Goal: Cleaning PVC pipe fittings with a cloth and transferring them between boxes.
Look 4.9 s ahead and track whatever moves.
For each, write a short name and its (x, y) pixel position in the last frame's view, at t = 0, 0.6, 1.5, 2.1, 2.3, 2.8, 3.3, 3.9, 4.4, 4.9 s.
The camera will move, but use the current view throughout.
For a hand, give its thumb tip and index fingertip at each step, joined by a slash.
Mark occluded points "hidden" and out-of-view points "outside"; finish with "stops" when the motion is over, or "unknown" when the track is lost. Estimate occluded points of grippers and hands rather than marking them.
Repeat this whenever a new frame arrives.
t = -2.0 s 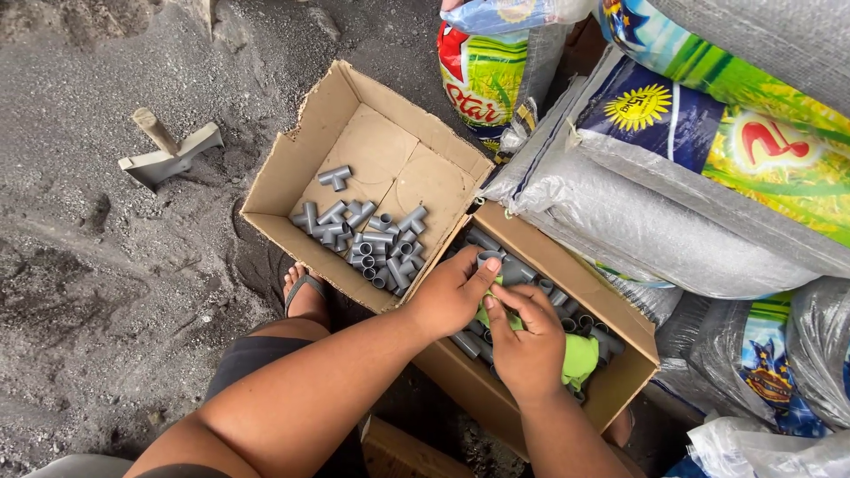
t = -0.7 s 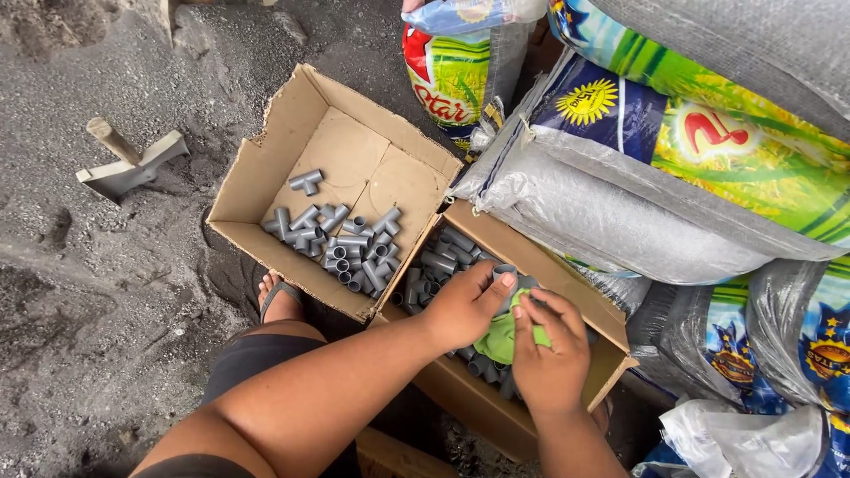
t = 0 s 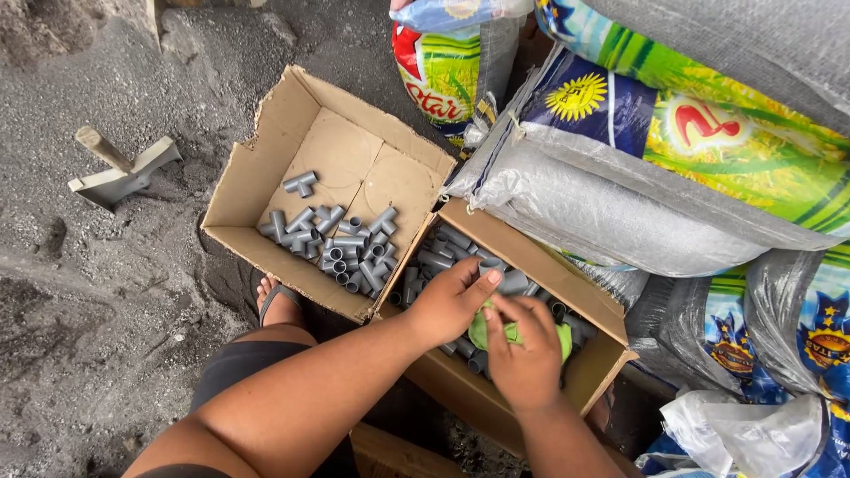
gray PVC tee fitting: (497, 279) (476, 273) (484, 277) (497, 277) (473, 262) (468, 268) (457, 263) (493, 274) (507, 280) (493, 266)
lime green cloth: (511, 332) (498, 315) (494, 317) (527, 319) (527, 328) (517, 333) (512, 325) (529, 335) (529, 329) (513, 326)
left hand: (498, 273)/(491, 286) (491, 277)/(488, 262) (502, 287)/(495, 267) (504, 288)/(492, 265) (486, 272)/(475, 262) (466, 262)/(465, 268) (457, 258)/(459, 267) (483, 268)/(489, 278) (495, 282)/(502, 277) (479, 275)/(486, 269)
right hand: (488, 313)/(496, 295) (504, 273)/(503, 258) (508, 289)/(518, 267) (500, 311)/(524, 266) (462, 330)/(496, 266) (442, 345)/(476, 273) (447, 330)/(486, 260) (468, 339)/(497, 280) (498, 313)/(507, 292) (485, 300)/(494, 285)

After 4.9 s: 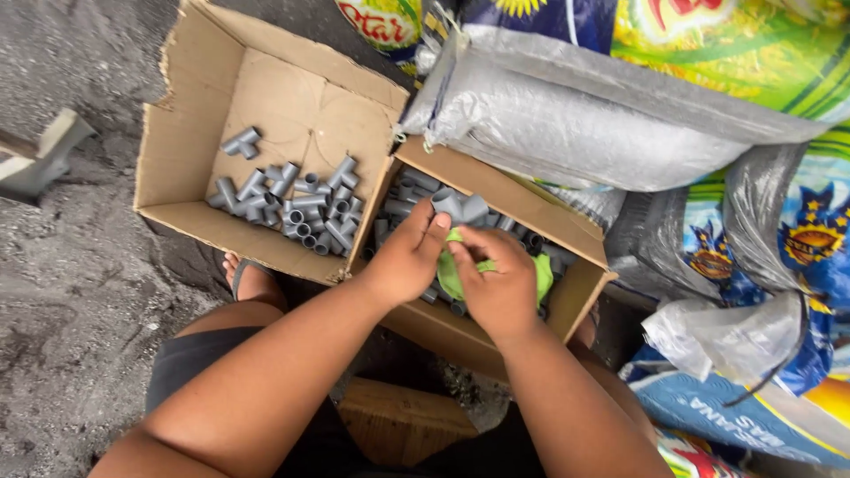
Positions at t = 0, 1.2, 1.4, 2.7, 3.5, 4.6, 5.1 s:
gray PVC tee fitting: (456, 208) (447, 207) (458, 215) (464, 213) (441, 211) (492, 220) (472, 202)
lime green cloth: (481, 270) (476, 270) (471, 261) (500, 262) (494, 265) (491, 267) (507, 254)
left hand: (441, 220)/(449, 213) (453, 222)/(452, 192) (457, 225)/(462, 193) (468, 227)/(466, 213) (453, 221)/(449, 211) (493, 229)/(499, 217) (467, 210)/(474, 198)
right hand: (450, 246)/(456, 229) (460, 238)/(457, 216) (490, 223)/(494, 204) (462, 270)/(479, 220) (429, 268)/(461, 201) (506, 240)/(512, 218) (485, 232)/(487, 211)

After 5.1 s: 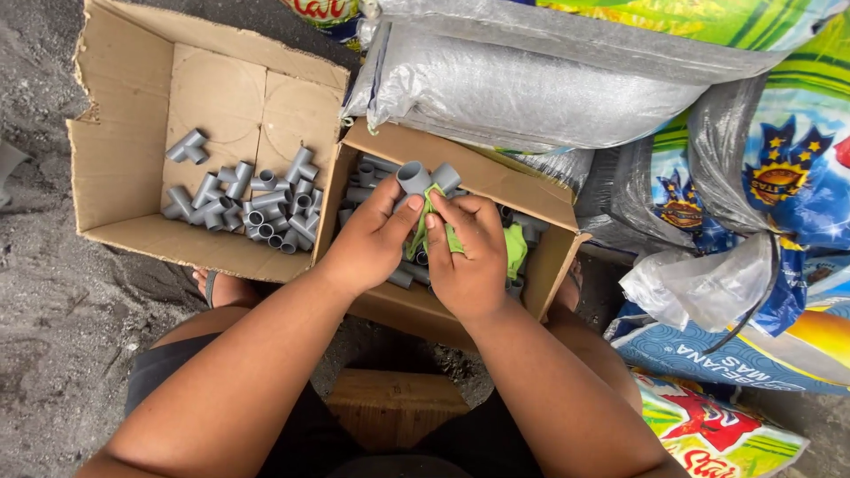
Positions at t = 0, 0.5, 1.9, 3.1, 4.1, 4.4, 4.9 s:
gray PVC tee fitting: (424, 182) (400, 185) (421, 235) (414, 211) (428, 228) (438, 237) (425, 217)
lime green cloth: (462, 234) (447, 239) (449, 281) (465, 272) (472, 263) (498, 263) (490, 269)
left hand: (417, 191)/(427, 176) (392, 196)/(407, 174) (422, 261)/(410, 221) (399, 221)/(414, 215) (422, 236)/(426, 225) (437, 252)/(430, 228) (412, 234)/(421, 230)
right hand: (437, 213)/(435, 191) (409, 213)/(401, 199) (440, 259)/(431, 246) (409, 294)/(420, 221) (414, 274)/(451, 211) (439, 267)/(465, 214) (391, 306)/(430, 229)

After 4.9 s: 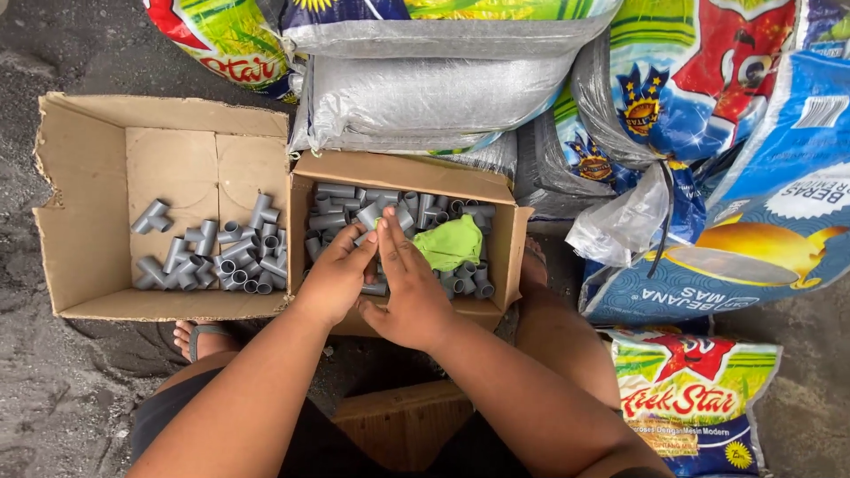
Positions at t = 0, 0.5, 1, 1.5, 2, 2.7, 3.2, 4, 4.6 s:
gray PVC tee fitting: (379, 216) (379, 227) (371, 220) (368, 227) (366, 223) (374, 232) (372, 224) (348, 217) (347, 193)
lime green cloth: (444, 246) (443, 249) (419, 252) (413, 249) (410, 246) (418, 247) (428, 246) (410, 238) (410, 224)
left hand: (370, 231)/(379, 230) (373, 241)/(381, 234) (361, 230)/(372, 226) (373, 246)/(372, 231) (371, 239)/(364, 224) (374, 247)/(376, 231) (367, 243)/(367, 228) (352, 233)/(359, 219) (342, 208)/(354, 198)
right hand: (366, 302)/(383, 221) (378, 294)/(380, 220) (394, 246)/(409, 214) (399, 234)/(396, 227) (390, 238)/(390, 230) (399, 237)/(399, 232) (385, 247)/(384, 242) (375, 222)/(378, 218) (363, 218)/(356, 194)

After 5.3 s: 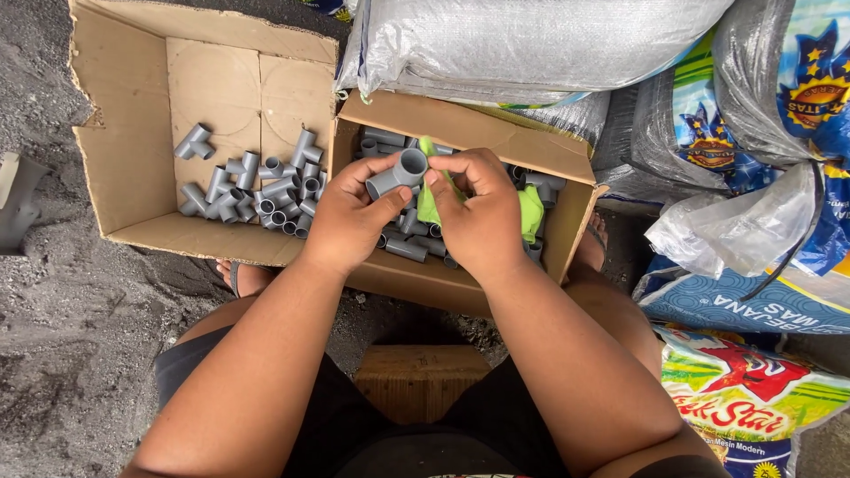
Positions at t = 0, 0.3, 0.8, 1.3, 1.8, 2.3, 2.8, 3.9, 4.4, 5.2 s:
gray PVC tee fitting: (400, 174) (388, 182) (389, 184) (394, 185) (394, 173) (392, 172) (394, 169) (402, 181) (421, 221) (396, 210)
lime green cloth: (471, 204) (462, 196) (467, 206) (469, 209) (454, 207) (459, 207) (443, 211) (478, 216) (491, 251) (464, 252)
left hand: (407, 187)/(403, 159) (406, 188)/(388, 154) (401, 186)/(388, 157) (420, 193)/(397, 168) (404, 170)/(401, 167) (400, 176)/(395, 162) (412, 174)/(397, 159) (407, 187)/(406, 169) (420, 238)/(419, 215) (402, 221)/(385, 202)
right hand: (438, 172)/(434, 160) (419, 179)/(414, 155) (418, 181)/(404, 150) (418, 194)/(410, 173) (432, 185)/(423, 168) (424, 194)/(418, 186) (425, 196)/(428, 177) (426, 209)/(420, 181) (427, 294)/(450, 212) (404, 280)/(437, 196)

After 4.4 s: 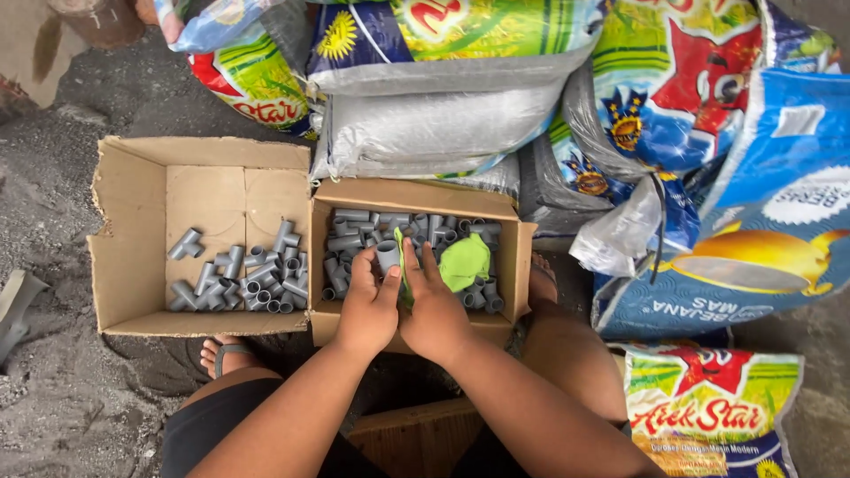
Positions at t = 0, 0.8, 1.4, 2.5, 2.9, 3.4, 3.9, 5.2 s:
gray PVC tee fitting: (388, 256) (366, 246) (361, 242) (369, 269) (349, 259) (339, 244) (299, 261) hidden
lime green cloth: (445, 264) (423, 266) (418, 268) (413, 262) (406, 265) (392, 286) (396, 264) (459, 239)
left hand: (388, 268)/(386, 253) (372, 253)/(357, 242) (360, 249)/(359, 235) (350, 239)/(368, 246) (355, 231)/(369, 233) (326, 231)/(341, 245) (301, 252)/(293, 264) (408, 303)/(393, 296)
right hand: (401, 310)/(408, 239) (379, 294)/(395, 228) (374, 309)/(380, 243) (362, 296)/(372, 235) (346, 310)/(363, 245) (349, 338)/(349, 275) (389, 257)/(380, 238) (453, 246)/(450, 235)

